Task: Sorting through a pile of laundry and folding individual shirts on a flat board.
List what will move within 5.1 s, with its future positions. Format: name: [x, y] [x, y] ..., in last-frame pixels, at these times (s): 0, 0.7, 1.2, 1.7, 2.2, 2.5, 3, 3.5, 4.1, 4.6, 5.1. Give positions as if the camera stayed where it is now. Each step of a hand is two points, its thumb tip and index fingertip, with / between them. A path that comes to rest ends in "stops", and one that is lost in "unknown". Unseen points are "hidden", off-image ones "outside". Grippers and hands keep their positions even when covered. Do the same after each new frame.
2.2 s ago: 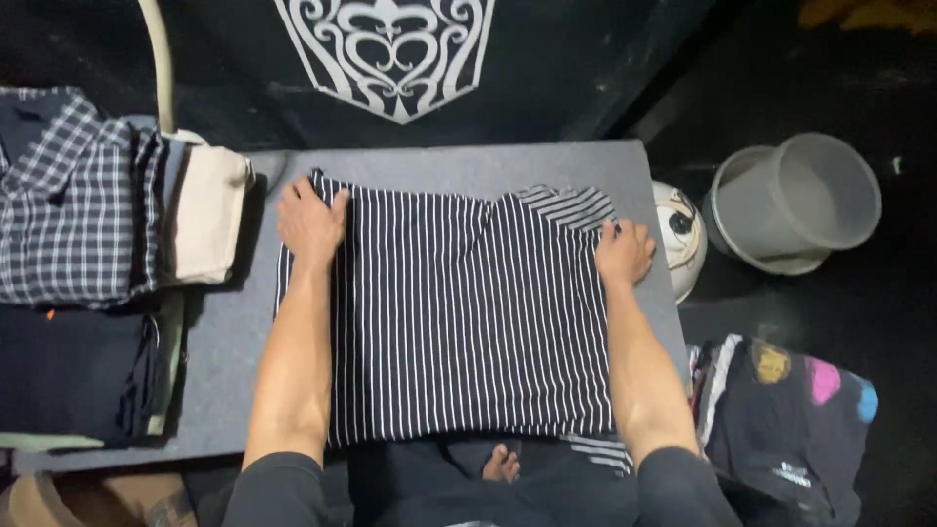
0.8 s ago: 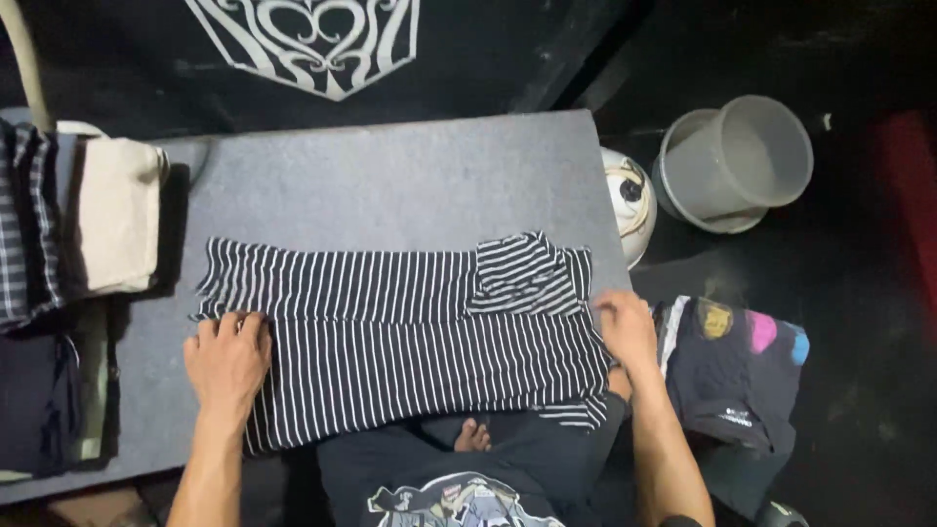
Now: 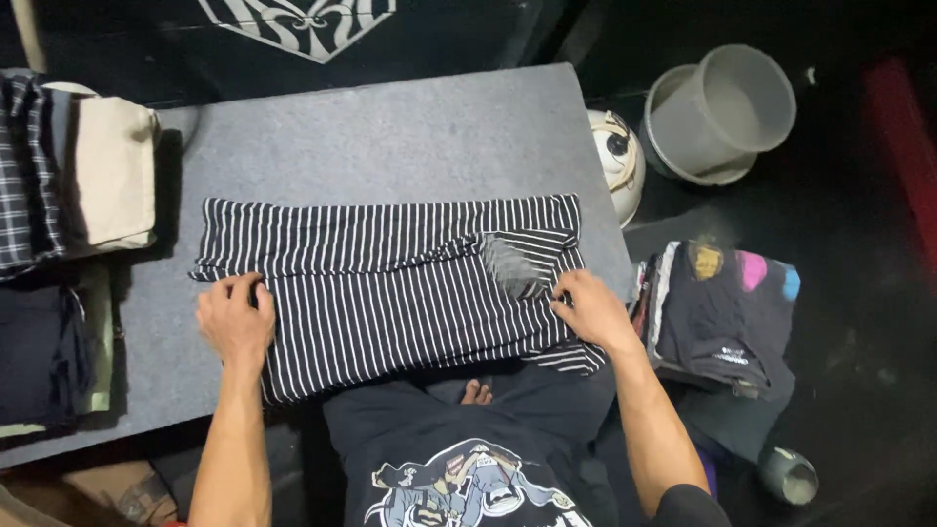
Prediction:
black and white striped T-shirt: [398, 290] [404, 303] [404, 305] [402, 304] [406, 309] [407, 314] [400, 316] [403, 317] [410, 313] [405, 275] [412, 268]
left hand: [262, 287]/[257, 280] [493, 281]/[497, 274] [496, 261]/[486, 247] [478, 268]/[478, 246] [463, 247]/[468, 244] [465, 246]/[471, 246] [489, 272]/[483, 256] [474, 247]/[473, 247] [292, 293]/[293, 284] [248, 166]/[233, 160] [274, 234]/[240, 212]
right hand: [559, 290]/[565, 281] [559, 272]/[556, 264] [546, 278]/[546, 263] [559, 261]/[559, 246] [504, 296]/[522, 260] [508, 294]/[518, 280] [529, 266]/[531, 262] [559, 263]/[561, 253] [671, 256]/[671, 249] [556, 22]/outside [557, 174]/[567, 173]

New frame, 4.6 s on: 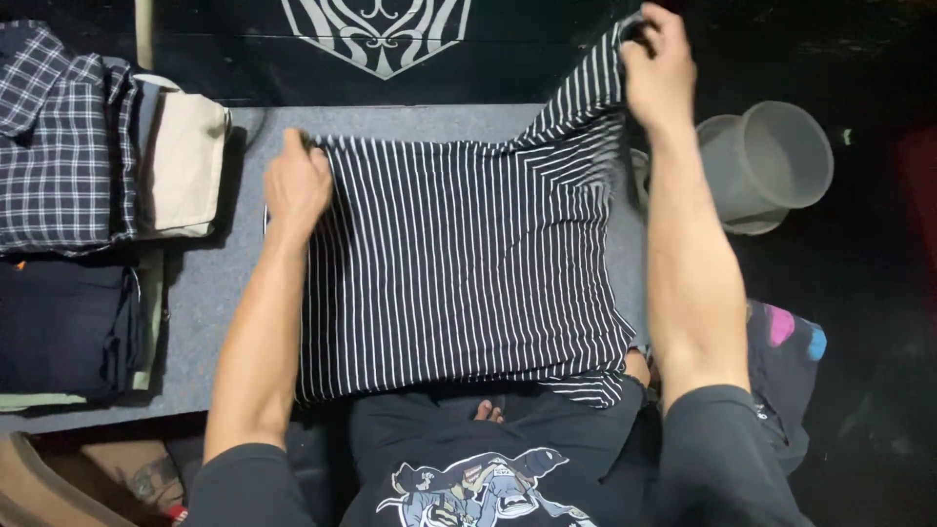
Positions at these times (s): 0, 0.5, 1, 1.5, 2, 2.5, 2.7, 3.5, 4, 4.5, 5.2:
black and white striped T-shirt: [447, 275] [449, 270] [450, 272] [458, 266] [444, 246] [434, 243] [431, 260] [440, 256] [435, 251] [440, 251] [441, 263]
left hand: [316, 152]/[301, 144] [325, 220]/[296, 195] [316, 205]/[290, 181] [300, 153]/[299, 129] [283, 113]/[272, 112] [362, 217]/[331, 183] [338, 267]/[300, 237] [326, 297]/[296, 272] [326, 292]/[294, 271] [292, 359]/[260, 354] [285, 386]/[285, 388]
right hand: [628, 53]/[648, 9] [601, 198]/[609, 199] [601, 193]/[626, 185] [590, 129]/[596, 131] [579, 119]/[592, 119] [545, 170]/[570, 132] [563, 230]/[593, 204] [638, 210]/[648, 207] [637, 306]/[652, 313] [615, 348]/[633, 346] [637, 349]/[642, 349]

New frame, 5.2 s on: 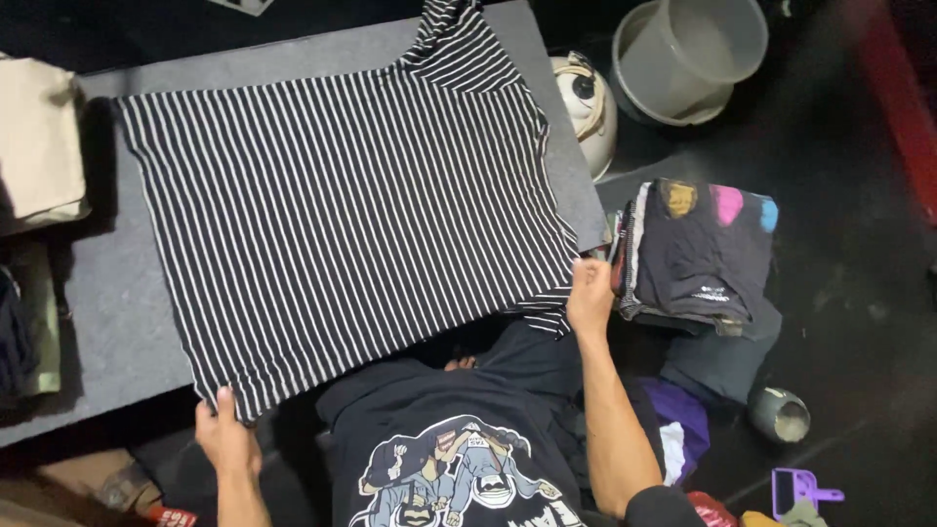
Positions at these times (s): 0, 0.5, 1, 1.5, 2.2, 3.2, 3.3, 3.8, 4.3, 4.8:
black and white striped T-shirt: [359, 222] [349, 224] [350, 194] [346, 202] [339, 191] [345, 191] [347, 190] [351, 193] [354, 189] [349, 185]
left hand: [227, 388]/[229, 391] [202, 414]/[195, 412] [133, 294]/[153, 286] [158, 270]/[141, 275] [166, 255]/[165, 268] [155, 275]/[159, 286] [148, 278]/[153, 289] [258, 253]/[255, 244] [375, 220]/[369, 214] [376, 211]/[370, 206]
right hand: [576, 262]/[583, 262] [580, 274]/[585, 262] [562, 177]/[561, 175] [554, 230]/[565, 220] [557, 107]/[548, 99] [550, 200]/[558, 207] [557, 201]/[565, 208] [519, 203]/[528, 187] [425, 216]/[428, 210] [427, 204]/[428, 193]

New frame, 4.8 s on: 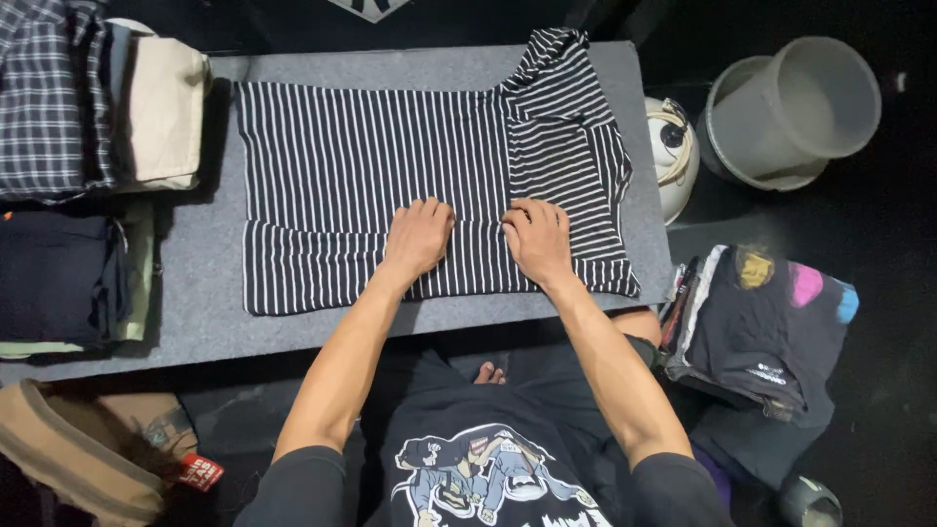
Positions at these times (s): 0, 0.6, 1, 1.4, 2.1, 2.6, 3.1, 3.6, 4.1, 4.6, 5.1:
black and white striped T-shirt: [432, 195] [430, 190] [435, 186] [432, 188] [443, 182] [451, 201] [440, 205] [438, 171] [449, 179] [439, 209] [445, 220]
left hand: [451, 224]/[447, 218] [351, 282]/[338, 246] [552, 140]/[571, 124] [563, 108]/[557, 109] [455, 266]/[462, 255] [486, 232]/[488, 218] [397, 281]/[374, 235] [292, 84]/[296, 53] [295, 81]/[297, 78] [271, 227]/[271, 207] [261, 251]/[268, 235]
right hand: [504, 228]/[506, 218] [593, 281]/[610, 245] [629, 254]/[642, 234] [616, 258]/[638, 238] [634, 268]/[631, 256] [568, 235]/[562, 224] [509, 232]/[507, 201] [562, 40]/[552, 10] [567, 52]/[563, 36] [598, 213]/[591, 166] [610, 249]/[613, 211]

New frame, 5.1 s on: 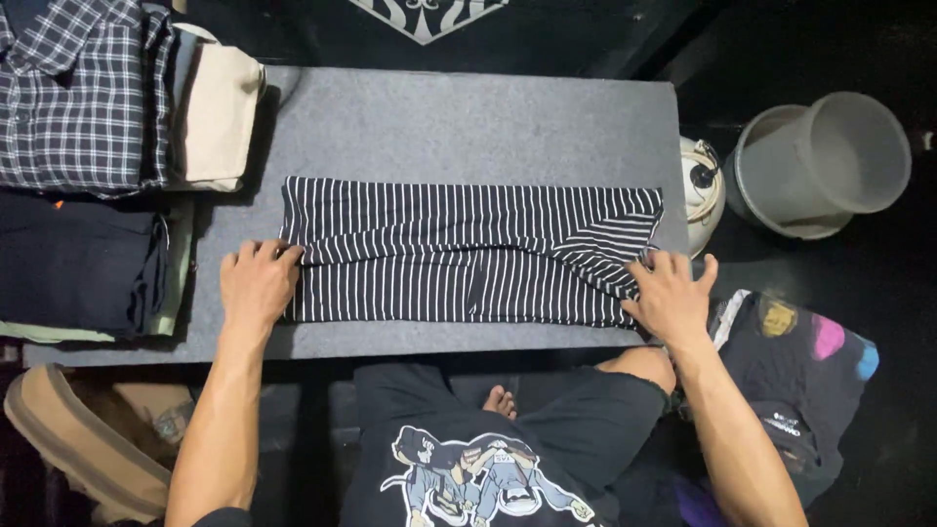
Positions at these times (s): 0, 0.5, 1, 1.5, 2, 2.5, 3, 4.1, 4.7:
left hand: [286, 264]/[294, 248] [278, 275]/[282, 260] [322, 205]/[318, 189] [322, 181]/[315, 172] [353, 216]/[336, 182] [385, 260]/[384, 252] [369, 241]/[351, 199] [612, 319]/[616, 311] [574, 330]/[589, 306]
right hand: [629, 298]/[637, 262] [636, 323]/[656, 304] [653, 199]/[670, 192] [631, 195]/[651, 181] [495, 251]/[503, 222] [482, 261]/[485, 255] [553, 237]/[574, 204] [643, 347]/[647, 330] [666, 348]/[667, 345]

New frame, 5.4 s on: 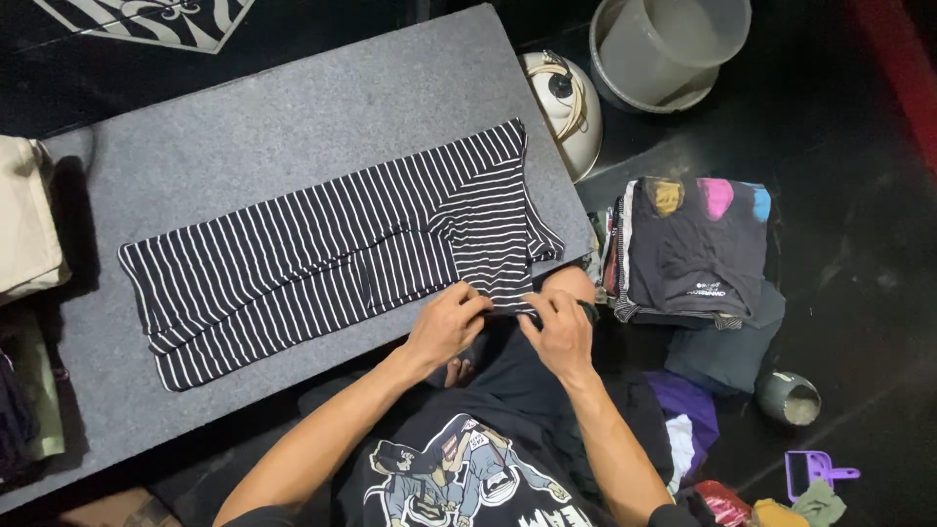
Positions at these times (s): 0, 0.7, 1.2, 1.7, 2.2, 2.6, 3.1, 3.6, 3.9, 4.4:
left hand: [481, 319]/[487, 307] [465, 334]/[468, 321] [474, 283]/[471, 272] [339, 201]/[342, 200] [351, 229]/[310, 216] [361, 254]/[345, 237] [337, 266]/[326, 248] [364, 240]/[331, 207] [208, 306]/[159, 295] [128, 245]/[117, 244]
right hand: [526, 316]/[531, 298] [547, 315]/[555, 315] [527, 268]/[533, 259] [480, 146]/[486, 145] [461, 162]/[469, 147] [442, 245]/[448, 242] [457, 235]/[464, 226] [412, 205]/[418, 165] [401, 204]/[410, 163] [307, 251]/[309, 202]

